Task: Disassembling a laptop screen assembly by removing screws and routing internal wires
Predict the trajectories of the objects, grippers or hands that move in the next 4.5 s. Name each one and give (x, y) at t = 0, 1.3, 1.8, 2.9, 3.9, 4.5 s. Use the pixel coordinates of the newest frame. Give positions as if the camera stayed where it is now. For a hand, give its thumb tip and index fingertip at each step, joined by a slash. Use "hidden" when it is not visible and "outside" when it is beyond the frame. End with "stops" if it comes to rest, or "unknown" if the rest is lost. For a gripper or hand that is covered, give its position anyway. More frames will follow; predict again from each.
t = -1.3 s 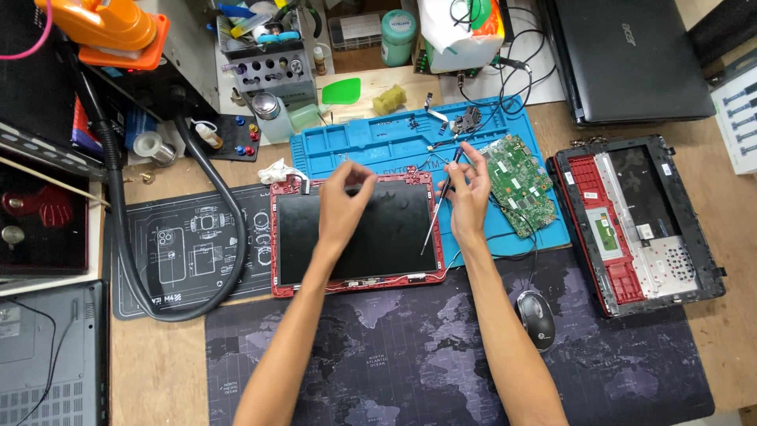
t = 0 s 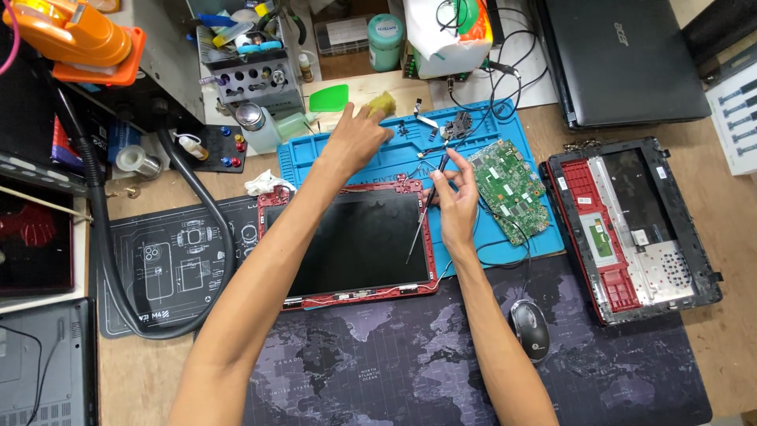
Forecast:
slim dark-handled screwdriver: (427, 207) (427, 207) (427, 207) (427, 207) (363, 179) (192, 136)
left hand: (378, 137)/(386, 139) (375, 140)/(378, 142) (369, 139)/(378, 140) (347, 148)/(372, 138) (266, 221)/(273, 206) (265, 222)/(268, 208)
right hand: (437, 172)/(451, 149) (437, 173)/(449, 149) (437, 173)/(449, 150) (436, 173)/(449, 151) (375, 179)/(408, 176) (201, 138)/(187, 140)

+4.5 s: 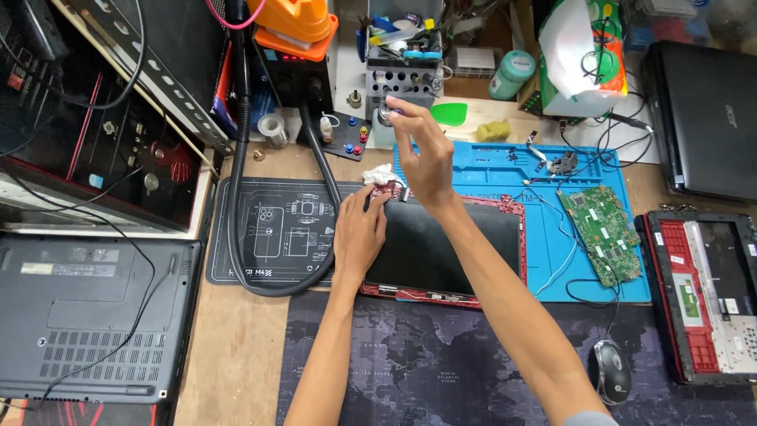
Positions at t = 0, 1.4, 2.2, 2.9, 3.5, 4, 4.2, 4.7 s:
left hand: (380, 208)/(387, 196) (381, 211)/(389, 195) (446, 247)/(452, 226) stops
right hand: (391, 118)/(386, 117) (548, 322)/(554, 304) (597, 368)/(620, 355) (597, 370)/(618, 354) (585, 365)/(607, 350) (592, 367)/(610, 352) (588, 366)/(609, 350) (586, 364)/(609, 350)

